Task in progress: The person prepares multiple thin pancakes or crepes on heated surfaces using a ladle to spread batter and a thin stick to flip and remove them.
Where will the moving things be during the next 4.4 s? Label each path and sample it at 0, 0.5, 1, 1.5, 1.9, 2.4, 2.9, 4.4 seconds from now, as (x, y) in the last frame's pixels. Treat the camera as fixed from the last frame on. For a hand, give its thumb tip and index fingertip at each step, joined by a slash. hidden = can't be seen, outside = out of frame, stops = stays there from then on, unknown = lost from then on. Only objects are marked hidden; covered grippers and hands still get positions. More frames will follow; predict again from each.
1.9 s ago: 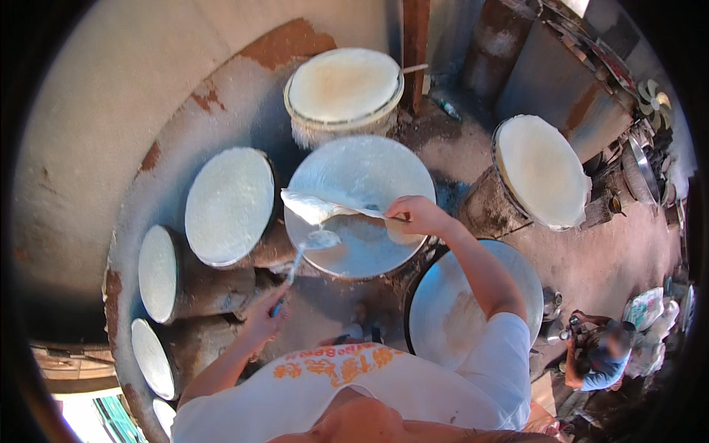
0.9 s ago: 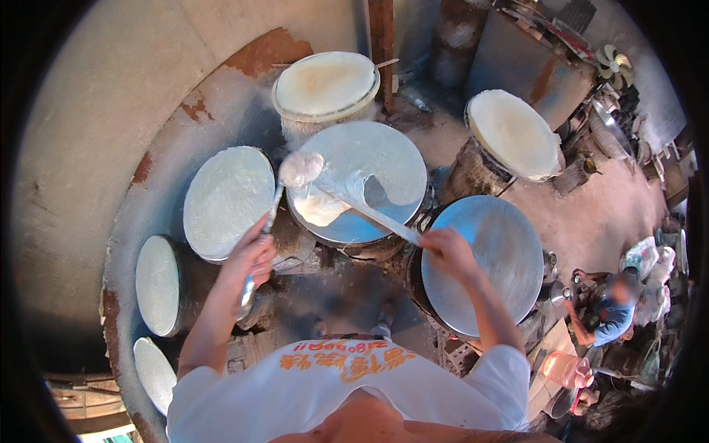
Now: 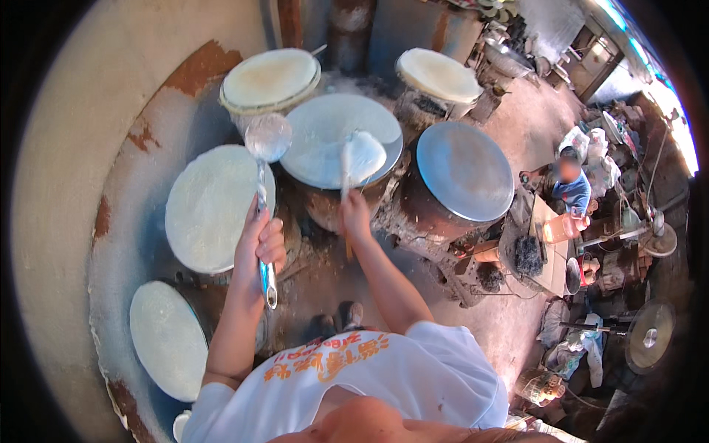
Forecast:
metal ladle: (261, 183) (315, 156) (351, 134) (339, 125) (349, 165) (339, 156) (486, 161) (467, 135)
long flat wooden spreading stick: (346, 183) (374, 149) (394, 154) (384, 155) (372, 178) (353, 182) (489, 189) (491, 160)
left hand: (260, 213)/(261, 193) (316, 181)/(314, 164) (342, 155)/(345, 161) (338, 132)/(334, 139) (357, 167)/(355, 171) (335, 172)/(341, 192) (477, 175)/(485, 179) (468, 144)/(466, 138)
right hand: (343, 203)/(342, 194) (394, 190)/(389, 181) (414, 189)/(408, 177) (415, 177)/(408, 171) (391, 203)/(385, 197) (402, 194)/(394, 183) (492, 233)/(492, 219) (489, 209)/(491, 195)

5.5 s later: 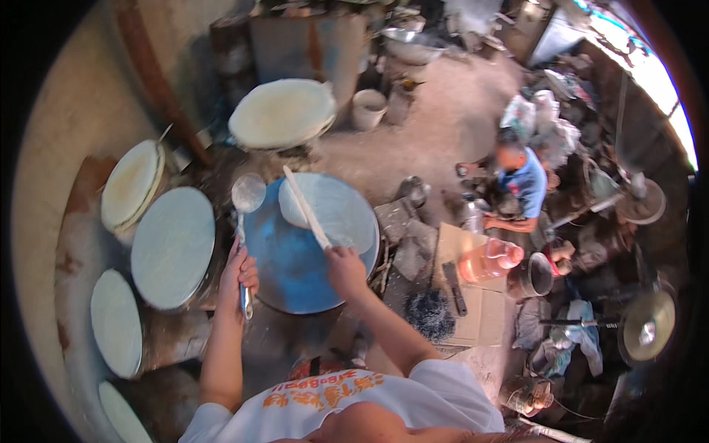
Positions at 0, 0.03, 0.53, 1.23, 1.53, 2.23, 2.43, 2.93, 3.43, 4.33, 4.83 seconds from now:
metal ladle: (241, 226) (237, 231) (247, 238) (239, 282) (258, 298) (268, 316) (274, 326) (162, 343) (140, 365) (239, 331) (290, 297)
long flat wooden spreading stick: (308, 210) (301, 214) (289, 222) (285, 235) (289, 223) (308, 254) (331, 262) (237, 283) (309, 306) (346, 310) (368, 259)
left hand: (241, 249)/(240, 235) (240, 255)/(239, 240) (250, 269)/(245, 252) (262, 318)/(240, 303) (277, 340)/(257, 321) (284, 354)/(265, 334) (287, 359)/(270, 337) (188, 350)/(181, 319) (175, 378)/(164, 342) (258, 348)/(242, 313) (292, 320)/(273, 286)
right hand: (333, 264)/(326, 251) (335, 264)/(327, 252) (331, 255)/(322, 248) (339, 244)/(330, 240) (335, 233)/(328, 228) (367, 263)/(354, 257) (392, 280)/(378, 274) (257, 319)/(258, 307) (298, 333)/(302, 320) (362, 344)/(360, 332) (394, 293)/(388, 282)

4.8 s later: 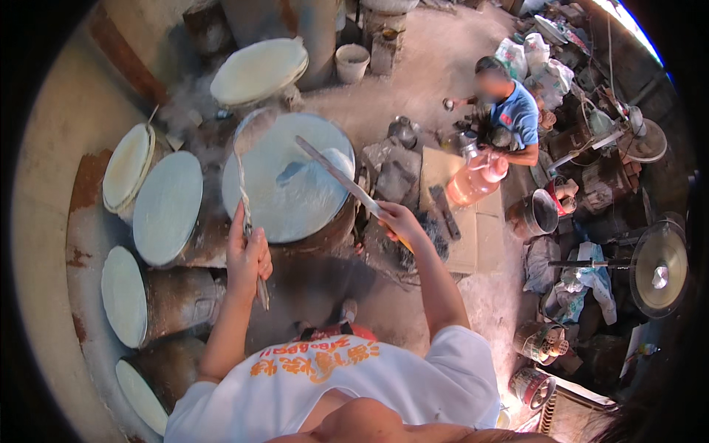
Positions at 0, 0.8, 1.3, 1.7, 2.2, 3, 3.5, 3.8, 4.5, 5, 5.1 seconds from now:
metal ladle: (243, 190) (251, 184) (240, 202) (263, 220) (242, 231) outside outside outside stops
long flat wooden spreading stick: (348, 184) (320, 193) (314, 186) (297, 221) (288, 238) (276, 439) outside outside outside outside outside
left hand: (260, 231)/(244, 204) (256, 198)/(258, 183) (240, 209)/(235, 224) (275, 216)/(273, 225) (235, 252)/(239, 267) outside outside outside outside outside outside
right hand: (377, 216)/(371, 206) (362, 229)/(356, 215) (362, 214)/(355, 202) (322, 258)/(319, 247) (339, 244)/(334, 237) (296, 400)/(285, 404) outside outside outside outside outside

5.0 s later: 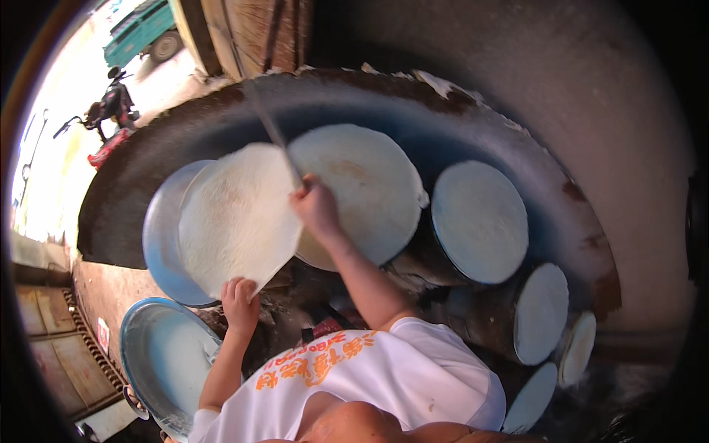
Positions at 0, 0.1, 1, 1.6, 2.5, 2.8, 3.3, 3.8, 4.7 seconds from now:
long flat wooden spreading stick: (271, 127) (361, 104) (343, 113) (332, 302) (580, 432) outside outside outside outside
thin round crepe: (239, 219) (301, 195) (345, 197) (326, 226) (542, 413) outside outside stops
thin round crepe: (360, 194) (360, 194) (341, 214) (322, 233) (542, 416) outside hidden hidden hidden
left hand: (254, 286)/(253, 281) (297, 275)/(298, 269) (297, 156)/(296, 135) (240, 203)/(240, 196) (584, 388)/(585, 385) outside outside (558, 414)/(560, 418) outside
right hand: (296, 190)/(307, 187) (361, 184)/(371, 181) (398, 162)/(400, 157) (400, 264)/(403, 254) outside outside outside outside outside

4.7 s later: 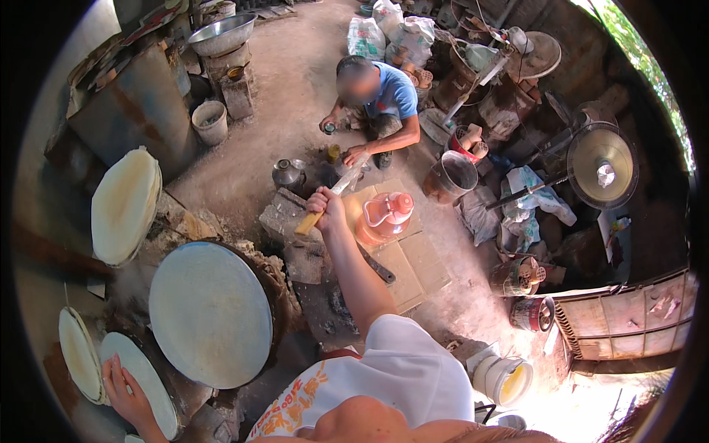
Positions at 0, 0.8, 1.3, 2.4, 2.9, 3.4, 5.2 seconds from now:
long flat wooden spreading stick: (339, 188) outside outside outside outside outside outside
left hand: (120, 373)/(113, 358) outside outside outside outside outside outside
right hand: (320, 187)/(321, 192) outside outside outside outside outside outside

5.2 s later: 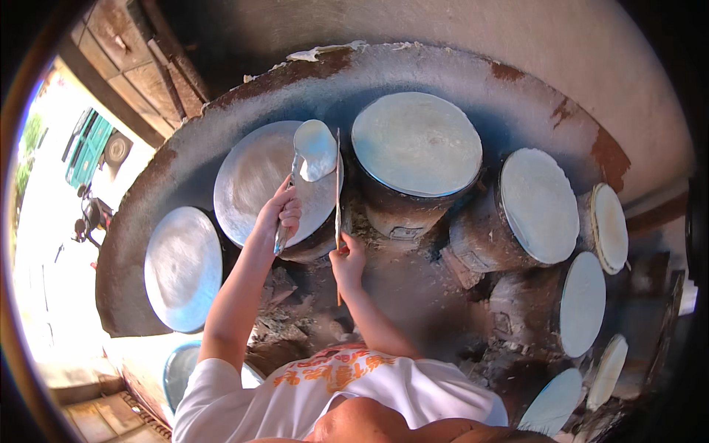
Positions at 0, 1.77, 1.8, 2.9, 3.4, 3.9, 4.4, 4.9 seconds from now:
metal ladle: (294, 172) (220, 212) (218, 216) (220, 240) (225, 267) (247, 245) (170, 288) (183, 315)
long flat wooden spreading stick: (338, 210) (266, 163) (265, 166) (256, 151) (280, 184) (296, 183) (243, 250) (288, 256)
left hand: (288, 188)/(291, 174) (239, 246)/(224, 226) (238, 249)/(222, 229) (252, 264)/(230, 260) (260, 296)/(238, 289) (272, 277)/(253, 266) (195, 328)/(181, 297) (208, 352)/(190, 320)
right hand: (334, 249)/(340, 231) (311, 187)/(299, 180) (315, 185)/(302, 179) (298, 153)/(291, 154) (336, 155)/(321, 158) (345, 170)/(330, 170) (258, 276)/(260, 268) (299, 278)/(296, 266)

